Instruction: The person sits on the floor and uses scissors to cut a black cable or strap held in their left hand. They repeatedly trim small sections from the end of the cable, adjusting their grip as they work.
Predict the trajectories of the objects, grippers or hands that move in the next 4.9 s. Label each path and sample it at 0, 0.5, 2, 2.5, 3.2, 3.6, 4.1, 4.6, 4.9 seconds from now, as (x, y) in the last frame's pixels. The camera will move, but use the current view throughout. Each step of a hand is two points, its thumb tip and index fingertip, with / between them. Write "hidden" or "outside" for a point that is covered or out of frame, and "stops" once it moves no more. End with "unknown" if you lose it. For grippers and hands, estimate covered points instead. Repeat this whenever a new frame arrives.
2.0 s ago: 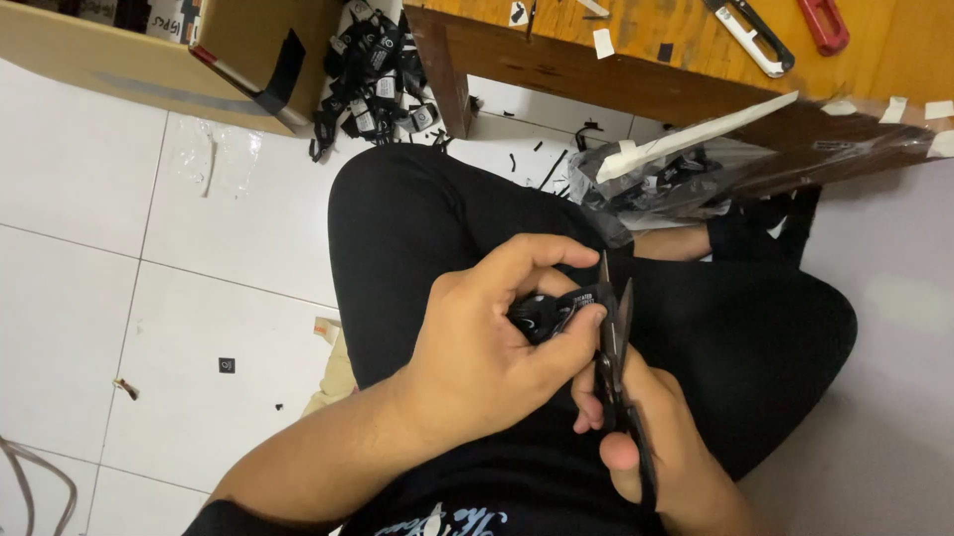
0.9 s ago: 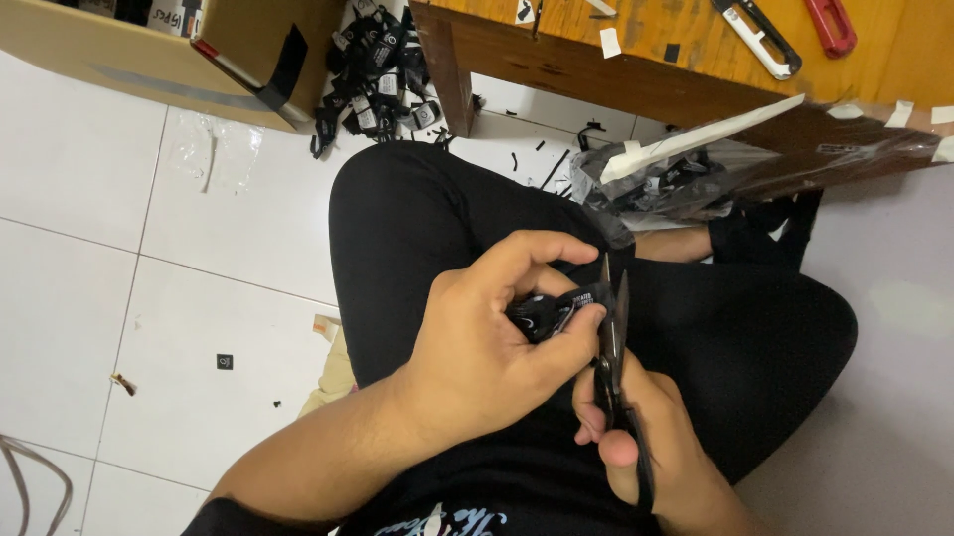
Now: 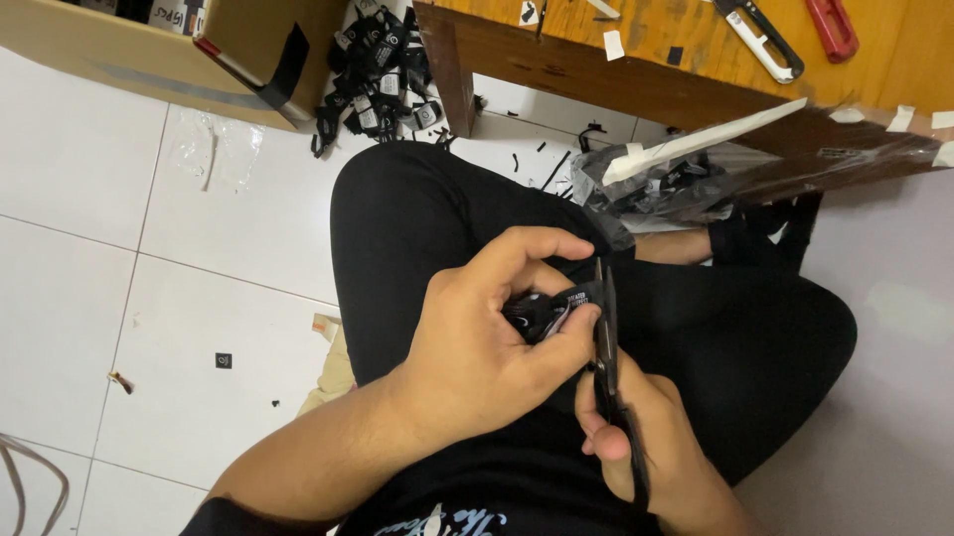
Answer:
left hand: (583, 323)/(578, 250) (581, 318)/(572, 245) (583, 323)/(587, 297) (584, 322)/(584, 297) (581, 321)/(585, 296) (579, 321)/(583, 291) stops
right hand: (607, 439)/(568, 336) (598, 433)/(563, 351) (628, 468)/(565, 336) (621, 456)/(568, 324) (611, 448)/(565, 330) (604, 440)/(563, 340) (639, 466)/(561, 351) (628, 466)/(559, 351) (622, 465)/(561, 347)

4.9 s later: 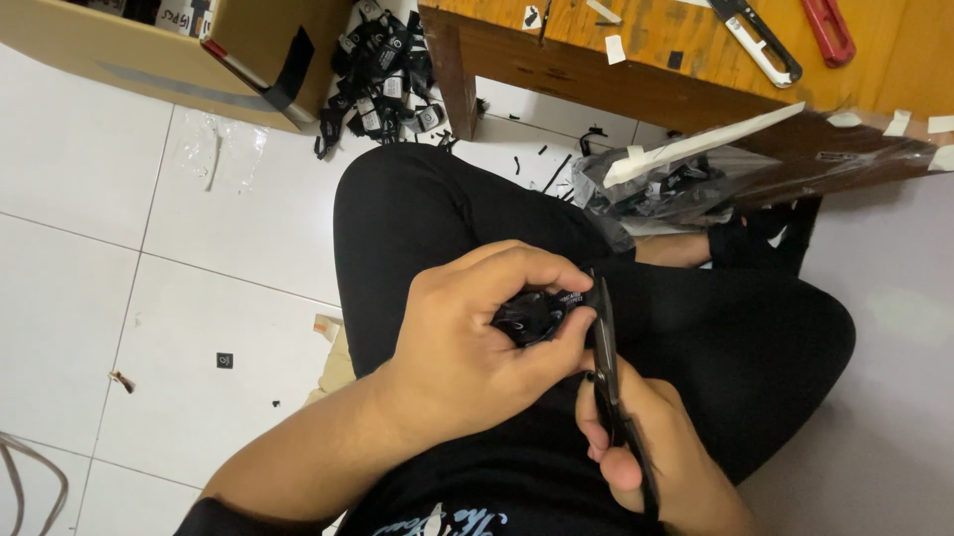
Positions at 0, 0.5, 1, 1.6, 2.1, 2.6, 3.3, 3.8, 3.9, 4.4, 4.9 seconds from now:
black-handled scissors: (607, 378) (603, 377) (606, 380) (605, 379) (606, 383) (604, 382) (616, 387) (611, 383) (610, 383) (629, 370) (652, 366)
bundle of black printed label strap: (540, 314) (538, 313) (536, 312) (535, 313) (534, 314) (533, 314) (541, 327) (541, 327) (540, 328) (542, 330) (559, 323)
left hand: (579, 324)/(579, 288) (579, 321)/(579, 285) (578, 321)/(578, 285) (578, 323)/(579, 283) (580, 326)/(576, 290) (577, 323)/(577, 287) (584, 343)/(584, 307) (581, 340)/(582, 305) (583, 340)/(585, 306) (582, 343)/(588, 314) (593, 339)/(594, 299)
right hand: (622, 466)/(561, 349) (607, 445)/(560, 344) (630, 470)/(559, 354) (626, 463)/(558, 357) (634, 473)/(558, 359) (618, 459)/(556, 368) (651, 484)/(564, 345) (637, 477)/(564, 342) (634, 469)/(564, 340) (643, 453)/(579, 341) (670, 434)/(598, 323)

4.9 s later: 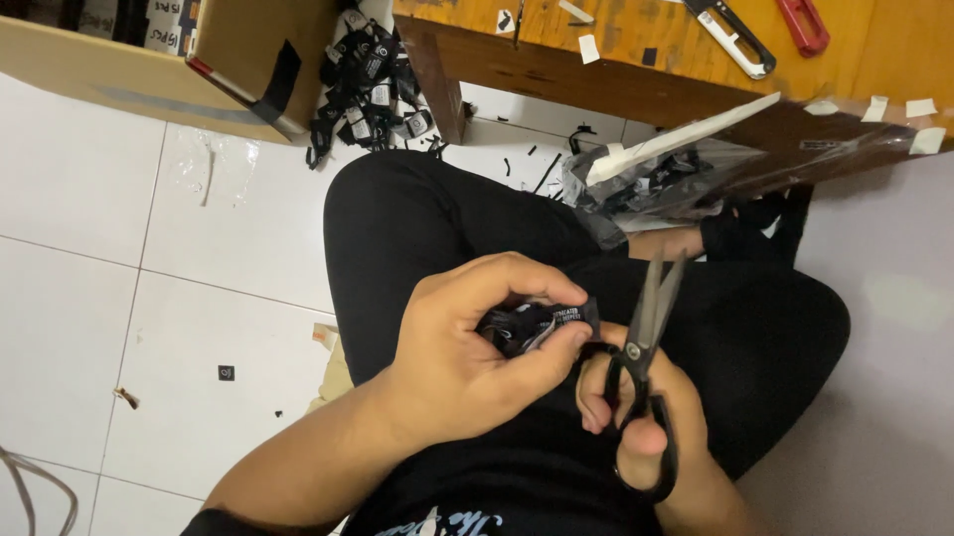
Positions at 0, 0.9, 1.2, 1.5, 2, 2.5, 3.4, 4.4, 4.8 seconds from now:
black-handled scissors: (637, 362) (627, 378) (607, 385) (600, 383) (599, 378) (595, 378) (595, 380) (646, 339) (673, 298)
bundle of black printed label strap: (538, 323) (536, 313) (532, 314) (528, 311) (526, 313) (520, 313) (519, 313) (529, 319) (553, 340)
left hand: (572, 337)/(570, 298) (568, 318)/(561, 278) (569, 319)/(562, 283) (568, 318)/(555, 282) (566, 316)/(554, 280) (565, 319)/(552, 278) (562, 318)/(551, 273) (559, 330)/(566, 286) (541, 362)/(592, 332)
right hand: (652, 428)/(585, 322) (652, 465)/(567, 356) (637, 474)/(552, 358) (632, 474)/(547, 368) (610, 464)/(547, 368) (609, 461)/(552, 352) (604, 458)/(550, 363) (665, 397)/(594, 304) (596, 346)/(605, 271)

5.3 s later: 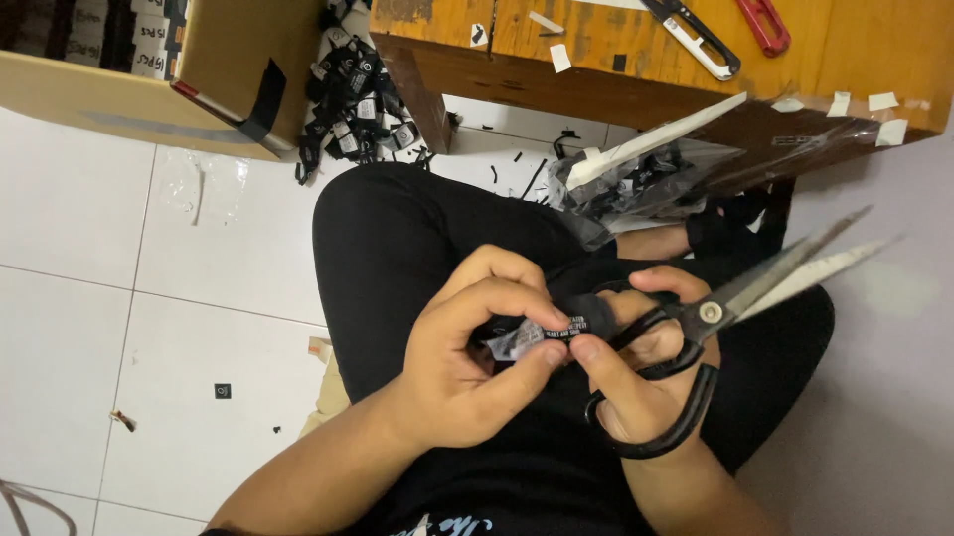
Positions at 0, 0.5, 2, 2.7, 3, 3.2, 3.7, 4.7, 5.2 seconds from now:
black-handled scissors: (704, 317) (697, 320) (692, 301) (679, 292) (671, 287) (670, 282) (665, 279) (709, 286) (689, 291)
bundle of black printed label strap: (549, 329) (548, 322) (554, 312) (566, 324) (569, 322) (573, 321) (571, 321) (544, 294) (543, 305)
left hand: (555, 353)/(559, 326) (553, 337)/(561, 297) (562, 312)/(554, 304) (568, 338)/(557, 331) (573, 343)/(567, 324) (564, 342)/(565, 339) (564, 325)/(559, 314) (548, 311)/(546, 296) (549, 319)/(566, 293)
right hand: (590, 344)/(643, 278) (582, 338)/(642, 276) (589, 330)/(636, 262) (597, 348)/(618, 265) (598, 344)/(613, 261) (602, 343)/(613, 256) (597, 336)/(607, 255) (609, 309)/(658, 250) (578, 315)/(638, 247)

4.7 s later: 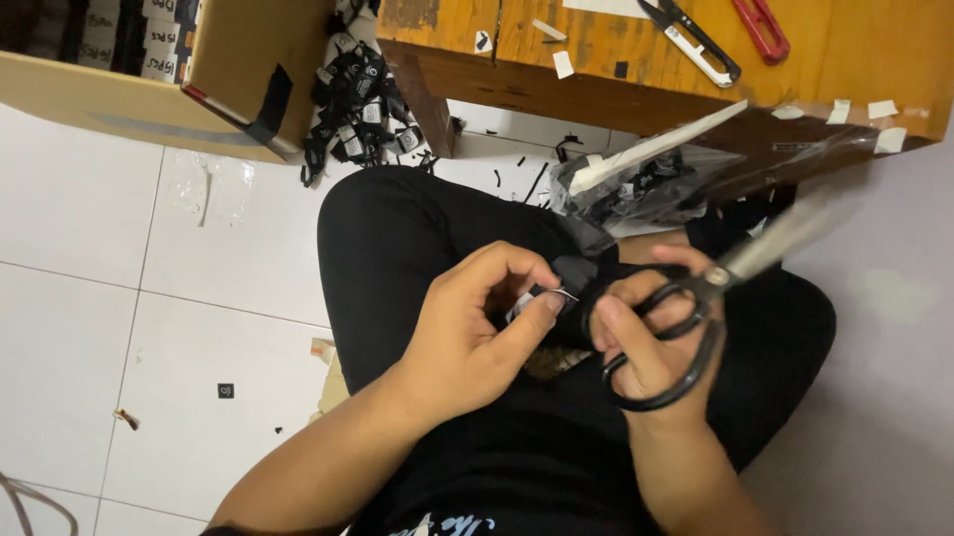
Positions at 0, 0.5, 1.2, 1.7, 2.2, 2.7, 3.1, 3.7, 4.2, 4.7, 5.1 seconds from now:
black-handled scissors: (711, 283) (691, 288) (692, 283) (650, 333) (590, 372) (586, 370) (582, 373) (580, 372) (581, 372) (578, 373) (573, 372)
bundle of black printed label strap: (547, 290) (546, 301) (542, 302) (526, 297) (516, 310) (512, 318) (510, 322) (508, 322) (511, 323) (506, 322) (501, 318)
left hand: (552, 307)/(549, 292) (552, 314)/(569, 289) (558, 312)/(554, 319) (546, 306)/(553, 302) (546, 318)/(554, 319) (543, 320)/(547, 334) (542, 328)/(542, 332) (540, 327)/(539, 331) (540, 327)/(539, 331) (535, 325)/(535, 333) (532, 321)/(536, 326)
right hand: (611, 306)/(660, 247) (581, 312)/(641, 244) (593, 311)/(646, 241) (683, 428)/(587, 287) (605, 454)/(539, 325) (605, 463)/(543, 320) (597, 451)/(540, 322) (597, 450)/(541, 326) (597, 448)/(535, 351) (584, 439)/(539, 363) (599, 464)/(527, 338)

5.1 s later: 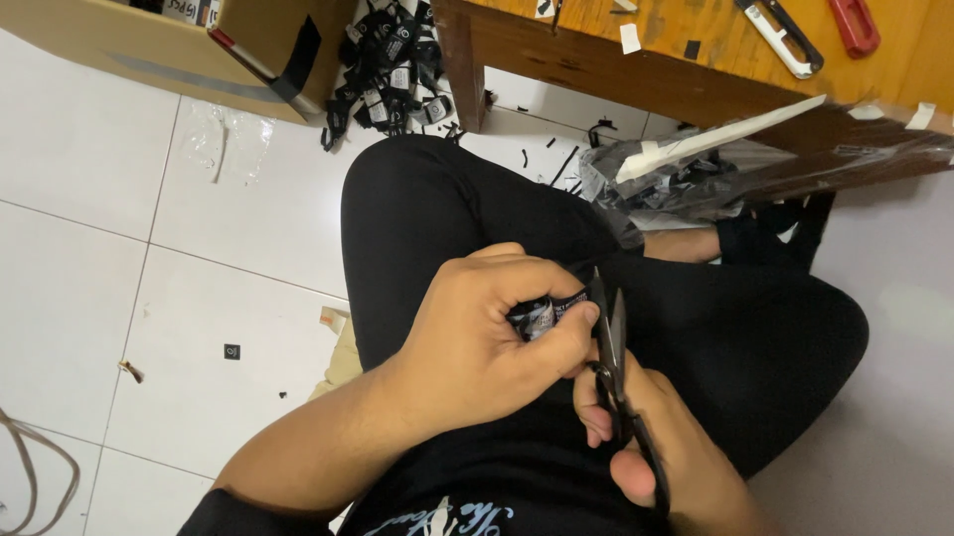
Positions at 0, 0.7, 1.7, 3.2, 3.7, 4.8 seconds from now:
black-handled scissors: (613, 375) (611, 375) (609, 372) (804, 351) (789, 350) (664, 367)
bundle of black printed label strap: (549, 313) (548, 310) (545, 307) (640, 345) (614, 328) (572, 298)
left hand: (582, 319)/(586, 324) (584, 313)/(587, 323) (578, 312)/(581, 321) (627, 402)/(650, 404) (620, 362)/(563, 369) (586, 307)/(597, 303)
right hand: (648, 479)/(557, 334) (641, 455)/(562, 351) (628, 443)/(563, 352) (667, 377)/(703, 347) (647, 363)/(724, 294) (700, 481)/(592, 326)

